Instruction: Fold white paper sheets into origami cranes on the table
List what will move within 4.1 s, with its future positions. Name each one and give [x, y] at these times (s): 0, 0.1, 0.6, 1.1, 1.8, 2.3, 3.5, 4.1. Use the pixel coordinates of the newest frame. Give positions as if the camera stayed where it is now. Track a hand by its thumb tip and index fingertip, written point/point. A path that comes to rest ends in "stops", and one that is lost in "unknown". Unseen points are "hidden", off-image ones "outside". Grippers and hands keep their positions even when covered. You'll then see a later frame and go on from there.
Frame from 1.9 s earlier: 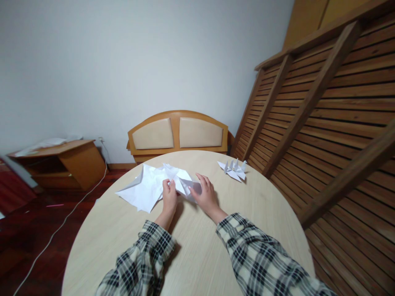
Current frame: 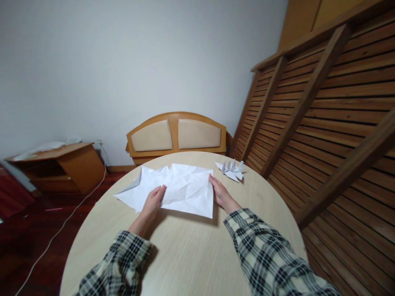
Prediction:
creased white paper sheet: [188, 190] [189, 189] [147, 177] [145, 182] [141, 190] stops
white origami crane: [236, 169] [236, 169] [236, 169] [236, 169] [241, 167] [223, 172] [190, 193] [185, 189]
left hand: [167, 186]/[166, 194] [169, 187]/[165, 196] [129, 187]/[131, 196] unknown
right hand: [208, 175]/[204, 177] [208, 174]/[204, 177] [220, 173]/[218, 175] [237, 180]/[238, 179] [244, 176]/[244, 172] [227, 186]/[223, 180] [207, 196]/[200, 195] [203, 199]/[197, 193]

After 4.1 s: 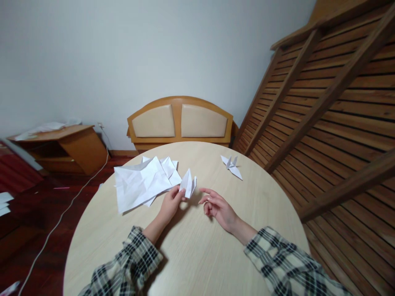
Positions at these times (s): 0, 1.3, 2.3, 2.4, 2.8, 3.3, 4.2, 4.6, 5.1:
white origami crane: [188, 187] [192, 196] [192, 200] [192, 200] [193, 204] [192, 194] [193, 198] [194, 201] [191, 201]
left hand: [186, 190]/[185, 195] [192, 200]/[199, 202] [193, 207]/[190, 196] [193, 208]/[189, 197] [191, 208]/[189, 204] [191, 205]/[190, 202] [191, 201]/[192, 202] [190, 203]/[192, 206] [186, 197]/[188, 196]
right hand: [206, 199]/[201, 191] [197, 198]/[197, 198] [197, 206]/[196, 202] [197, 206]/[196, 203] [199, 207]/[198, 203] [196, 206]/[197, 193] [198, 204]/[197, 199] [203, 198]/[201, 194] [204, 195]/[200, 197]

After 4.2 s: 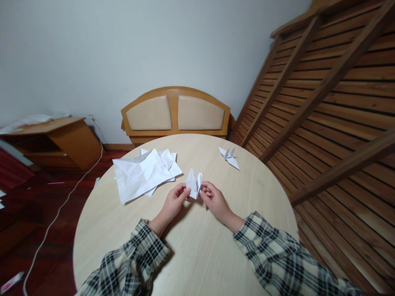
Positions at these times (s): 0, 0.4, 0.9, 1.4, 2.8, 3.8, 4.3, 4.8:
right hand: [198, 191]/[197, 187] [203, 186]/[201, 183] [205, 183]/[200, 186] [206, 183]/[205, 182] [197, 192]/[199, 194] [197, 192]/[200, 196] [199, 191]/[200, 186] [199, 192]/[203, 186]

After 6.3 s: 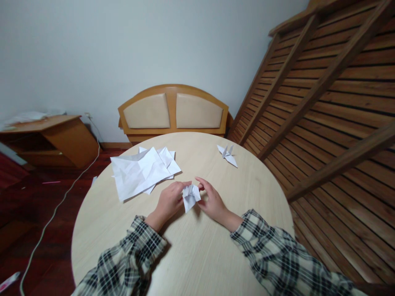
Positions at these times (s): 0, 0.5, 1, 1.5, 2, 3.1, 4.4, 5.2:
white origami crane: [191, 196] [190, 192] [192, 183] [190, 182] [191, 191] [189, 194] [185, 190] [193, 187]
left hand: [187, 194]/[191, 186] [189, 195]/[189, 192] [194, 191]/[194, 195] [185, 182]/[192, 191] [192, 188]/[190, 191] [192, 189]/[191, 187] [184, 181]/[183, 191] [193, 192]/[189, 191]
right hand: [197, 197]/[194, 181] [199, 194]/[194, 190] [196, 190]/[198, 185] [194, 193]/[192, 191] [196, 192]/[189, 192] [191, 195]/[191, 192] [196, 190]/[192, 197] [195, 194]/[196, 198]

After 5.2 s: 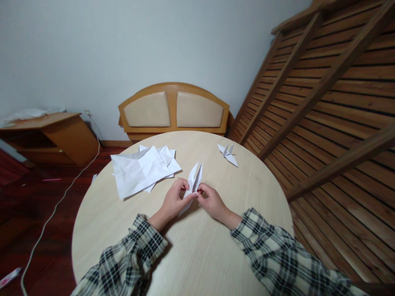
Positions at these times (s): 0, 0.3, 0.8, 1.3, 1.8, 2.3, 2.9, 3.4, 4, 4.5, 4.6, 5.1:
white origami crane: [193, 186] [194, 185] [194, 189] [193, 191] [191, 198] [189, 196] [189, 197] [190, 197] [187, 196] [192, 187] stops
left hand: [193, 191]/[189, 190] [192, 189]/[189, 190] [191, 188]/[190, 190] [193, 189]/[192, 180] [190, 186]/[186, 196] [186, 183]/[181, 193] [185, 184]/[181, 195] [186, 184]/[183, 194] [186, 181]/[184, 191] [189, 186]/[183, 176] [190, 188]/[184, 175] [184, 182]/[185, 182]
right hand: [195, 193]/[196, 196] [195, 191]/[196, 194] [195, 189]/[196, 184] [195, 188]/[197, 187] [191, 194]/[193, 191] [192, 192]/[194, 192] [193, 200]/[189, 189] [198, 194]/[192, 185] [193, 190]/[193, 195] [197, 186]/[197, 190] stops

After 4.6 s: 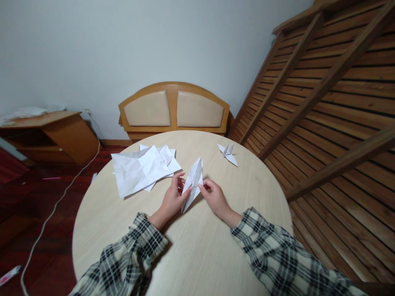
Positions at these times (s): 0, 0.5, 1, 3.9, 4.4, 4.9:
white origami crane: [193, 186] [191, 187] [187, 187] [187, 205] [187, 195] [183, 190]
left hand: [190, 187]/[184, 175] [184, 181]/[185, 181] [183, 179]/[184, 180] [195, 205]/[193, 207] [192, 193]/[194, 193] [187, 193]/[189, 188]
right hand: [198, 185]/[198, 189] [197, 186]/[198, 191] [196, 187]/[198, 191] [197, 189]/[195, 193] [203, 184]/[201, 182] [194, 192]/[193, 184]

